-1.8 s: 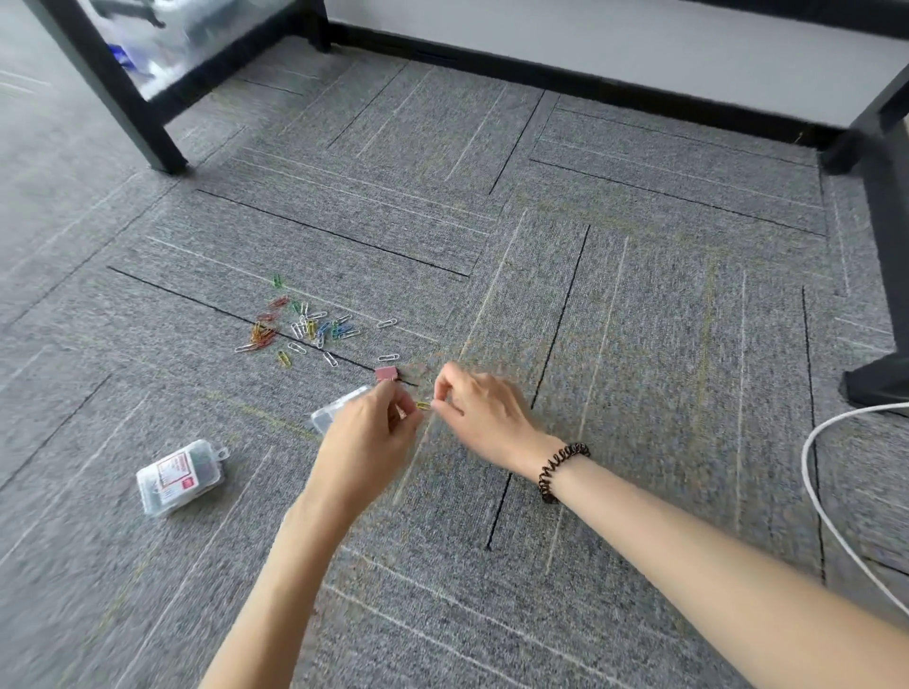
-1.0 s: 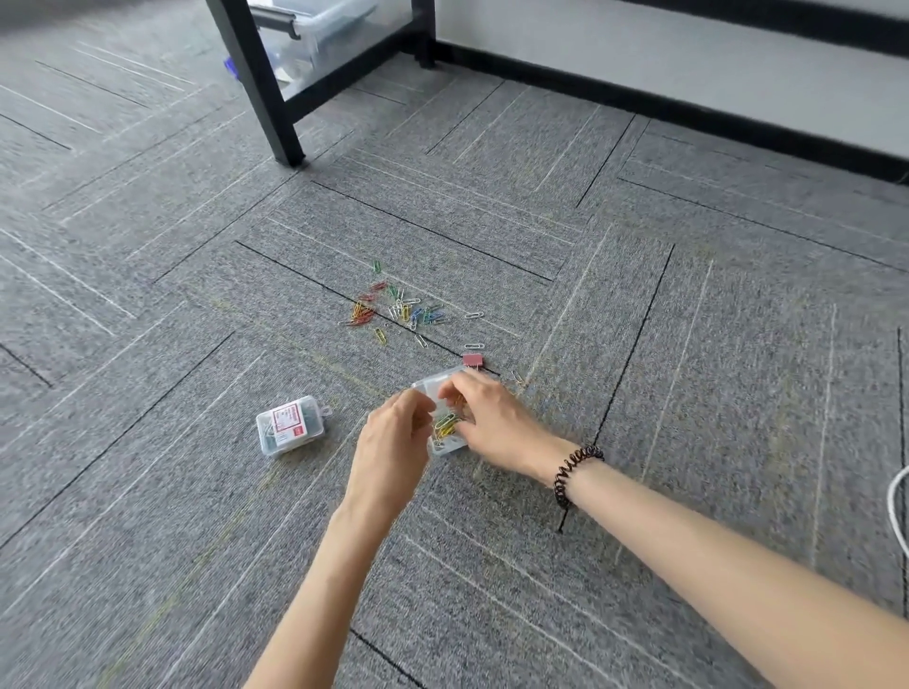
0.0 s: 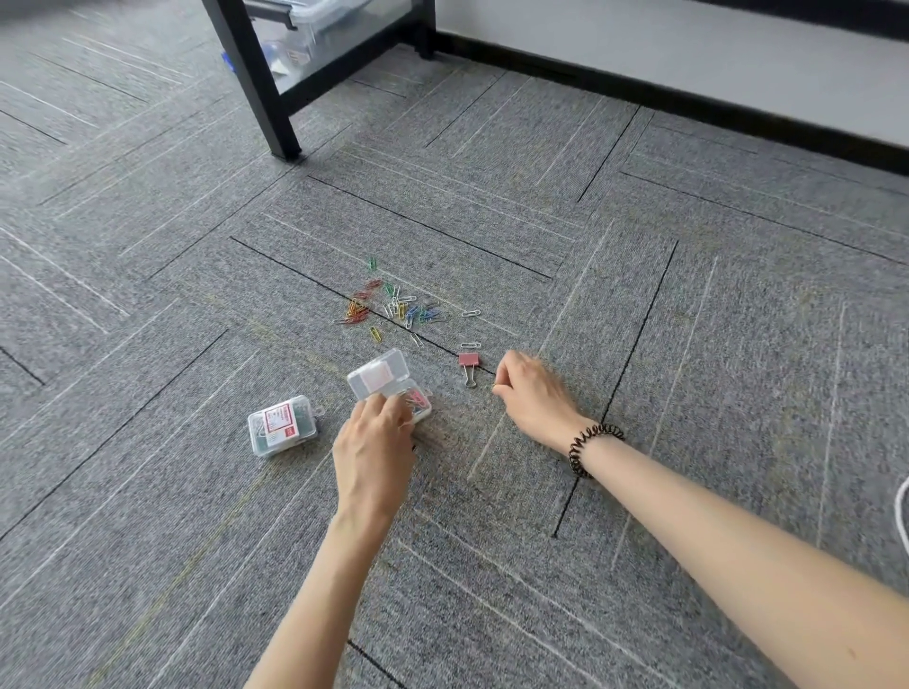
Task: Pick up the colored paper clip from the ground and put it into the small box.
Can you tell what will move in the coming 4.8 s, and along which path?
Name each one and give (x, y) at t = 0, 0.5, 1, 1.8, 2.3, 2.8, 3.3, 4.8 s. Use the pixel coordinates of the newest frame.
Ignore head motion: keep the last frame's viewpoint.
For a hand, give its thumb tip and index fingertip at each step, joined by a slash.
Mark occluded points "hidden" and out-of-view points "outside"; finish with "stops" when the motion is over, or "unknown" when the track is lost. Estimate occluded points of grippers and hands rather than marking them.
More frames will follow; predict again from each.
clear hinged box of colored paper clips: (391, 388) (360, 373) (353, 366) (353, 366) (353, 366) (353, 366) (355, 362) (282, 344)
yellow paper clip: (516, 384) (534, 377) hidden hidden hidden hidden hidden hidden
bunch of mostly white and yellow paper clips: (398, 307) (398, 307) (398, 307) (403, 307) (420, 334) (373, 374) hidden hidden
left hand: (406, 424)/(404, 414) (411, 404)/(405, 391) (405, 342)/(416, 326) (431, 315)/(417, 288) (413, 312)/(420, 311) (366, 368)/(371, 362) (377, 379)/(382, 377) (351, 313)/(357, 299)
right hand: (499, 382)/(504, 384) (510, 378)/(529, 375) (514, 367)/(518, 363) (489, 347)/(489, 347) (453, 334)/(454, 332) (378, 371)/(377, 363) (408, 360)/(398, 355) (426, 319)/(400, 313)

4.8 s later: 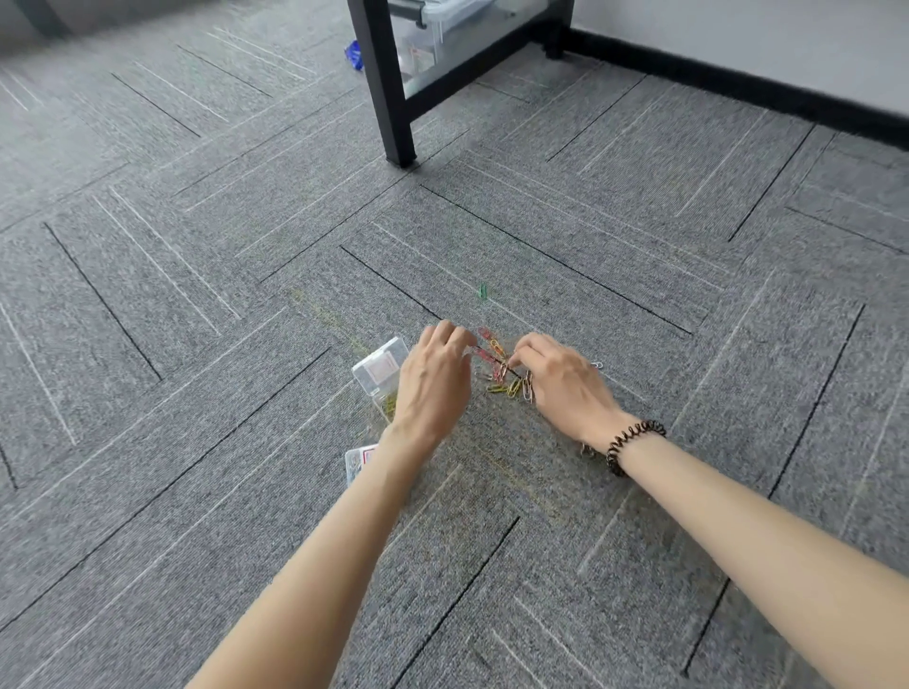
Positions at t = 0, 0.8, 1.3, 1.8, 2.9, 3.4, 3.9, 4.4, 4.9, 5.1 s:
bunch of mostly blue paper clips: hidden hidden (537, 382) hidden (416, 392) hidden hidden hidden hidden hidden
bunch of red and yellow paper clips: (493, 364) (507, 377) (507, 385) (507, 393) hidden (490, 399) (493, 403) (494, 404) (421, 386) (419, 394)
left hand: (464, 353)/(470, 338) (502, 342)/(506, 329) (510, 391)/(513, 375) (484, 383)/(495, 374) (401, 396)/(400, 383) (471, 405)/(469, 376) (488, 404)/(483, 390) (482, 412)/(476, 409) (404, 387)/(401, 379) (404, 396)/(403, 384)
right hand: (543, 369)/(514, 357) (550, 367)/(535, 357) (516, 391)/(539, 364) (524, 379)/(531, 372) (424, 386)/(425, 377) (517, 392)/(524, 378) (500, 401)/(506, 388) (502, 398)/(509, 394) (438, 376)/(441, 371) (438, 382)/(437, 375)

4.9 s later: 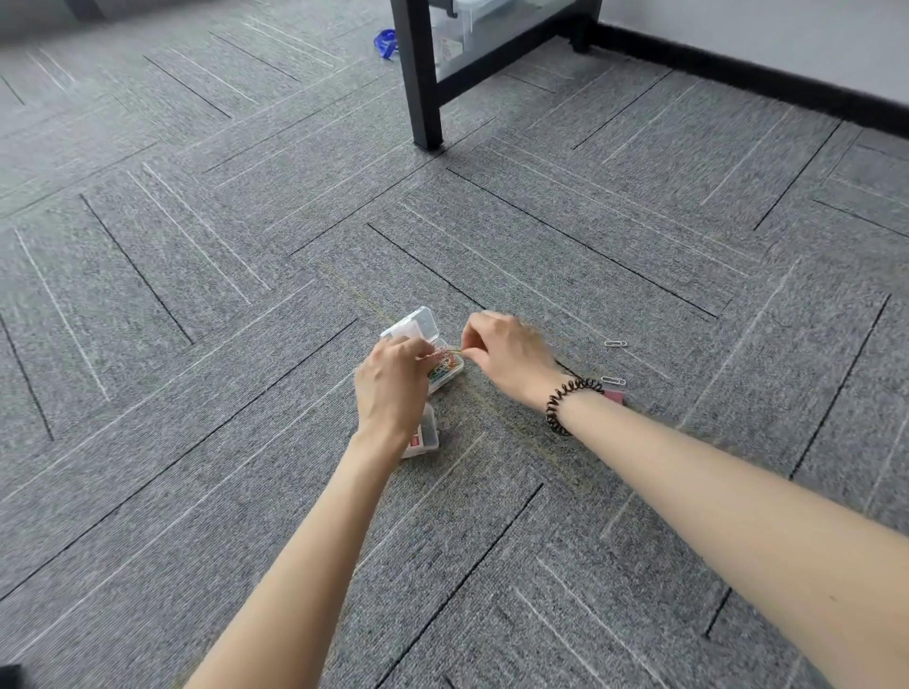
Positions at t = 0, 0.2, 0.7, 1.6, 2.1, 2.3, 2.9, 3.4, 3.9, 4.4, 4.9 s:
left hand: (431, 356)/(429, 348) (432, 364)/(431, 352) (508, 375)/(503, 358) (513, 366)/(512, 361) (536, 372)/(561, 367) (577, 364)/(571, 368) (573, 366)/(556, 371) (600, 334)/(603, 341) (626, 347)/(609, 350) (506, 353)/(493, 349) (432, 344)/(434, 350)
right hand: (466, 346)/(469, 342) (465, 351)/(463, 345) (552, 376)/(561, 367) (543, 378)/(550, 374) (618, 347)/(603, 344) (641, 356)/(631, 350) (615, 351)/(620, 355) (659, 357)/(636, 350) (668, 362)/(651, 354) (545, 356)/(531, 356) (498, 346)/(482, 340)

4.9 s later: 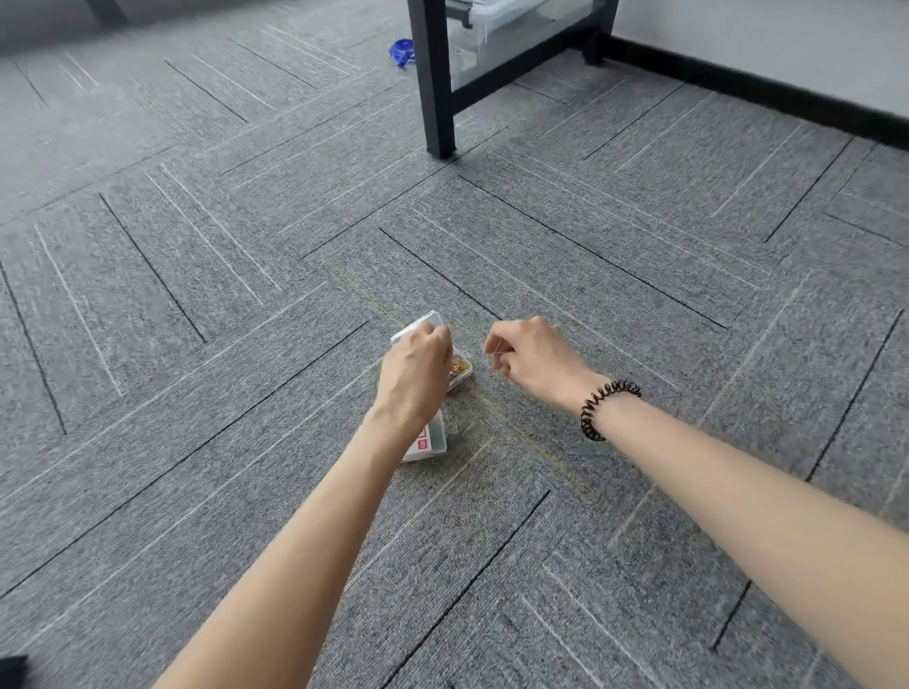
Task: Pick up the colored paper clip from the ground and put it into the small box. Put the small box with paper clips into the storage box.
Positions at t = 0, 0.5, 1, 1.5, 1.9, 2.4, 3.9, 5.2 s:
clear hinged box of colored paper clips: (443, 351) (443, 351) (426, 357) (444, 370) (438, 371) (415, 419) (740, 174) hidden
small closed clear box with red label: (426, 438) (426, 438) (426, 438) (426, 438) (426, 438) (417, 446) (752, 250) hidden
pink binder clip: (622, 412) (622, 412) (622, 412) (622, 412) (622, 412) (622, 412) outside hidden
left hand: (442, 349)/(443, 354) (418, 366)/(414, 356) (422, 387)/(378, 346) (442, 395)/(441, 366) (443, 391)/(426, 349) (417, 468)/(412, 394) (724, 312)/(634, 192) unknown
right hand: (507, 351)/(491, 346) (465, 343)/(444, 337) (454, 358)/(437, 352) (467, 383)/(459, 352) (464, 381)/(455, 356) (428, 443)/(423, 395) outside unknown

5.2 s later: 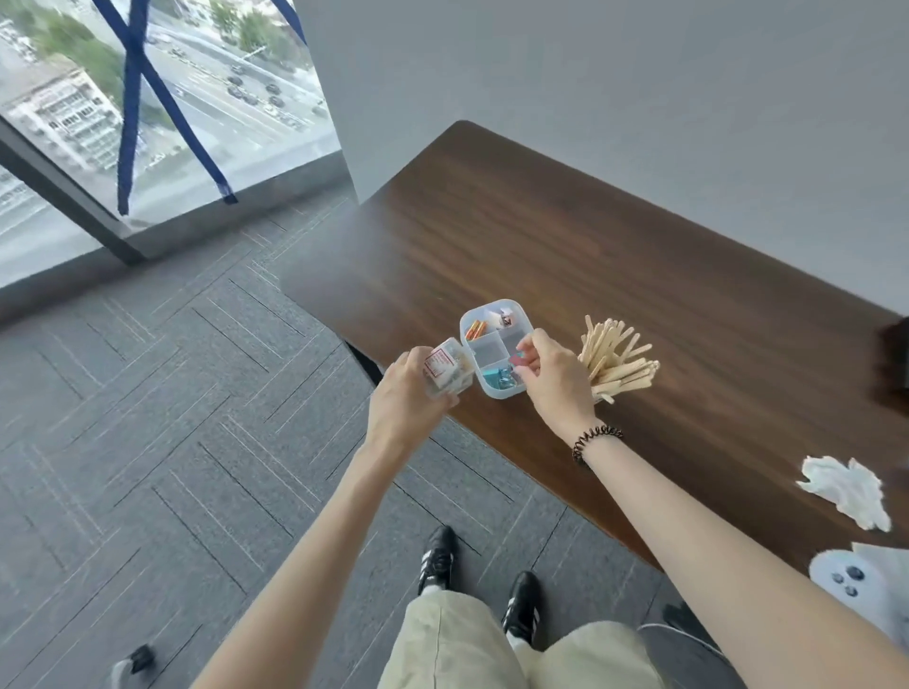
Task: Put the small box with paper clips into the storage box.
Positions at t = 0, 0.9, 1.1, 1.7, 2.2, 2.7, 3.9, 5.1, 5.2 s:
clear hinged box of colored paper clips: (446, 365) (463, 320) (480, 318) (534, 329) (525, 329) (516, 330) (514, 337) (522, 334) (522, 334)
small closed clear box with red label: (456, 381) (468, 338) (482, 336) (470, 328) (479, 324) (484, 335) (489, 345) stops
left hand: (457, 392)/(435, 353) (466, 350)/(463, 312) (483, 352)/(476, 310) (471, 309)/(469, 325) (482, 329)/(464, 319) (489, 344)/(470, 337) (490, 356)/(486, 326) (528, 379)/(484, 351) (528, 378)/(483, 350)
right hand: (520, 365)/(524, 359) (482, 344)/(477, 315) (480, 347)/(486, 314) (525, 335)/(536, 312) (523, 335)/(526, 315) (545, 324)/(534, 322) (542, 330)/(521, 323) (582, 413)/(614, 381) (574, 402)/(601, 379)

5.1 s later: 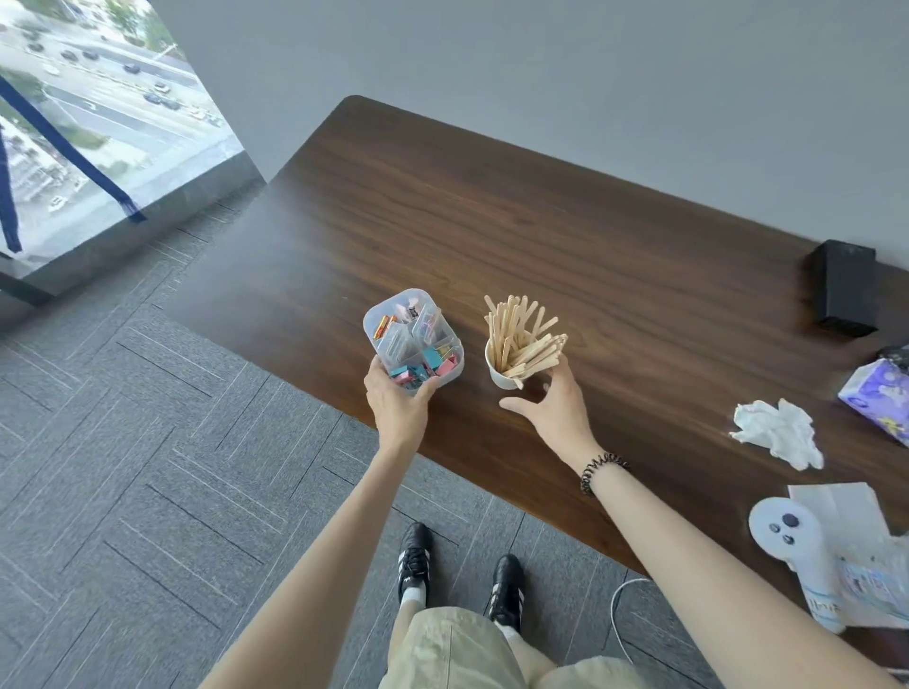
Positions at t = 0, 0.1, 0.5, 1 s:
clear divided storage box: (413, 341) (414, 339) (430, 289) (465, 216)
paper cup of wooden sticks: (520, 345) (520, 344) (525, 301) (538, 220)
left hand: (440, 374)/(389, 351) (440, 373)/(389, 349) (440, 322)/(402, 291) (456, 247)/(441, 208)
right hand: (499, 402)/(529, 361) (490, 391)/(517, 361) (495, 333)/(510, 319) (502, 246)/(524, 237)

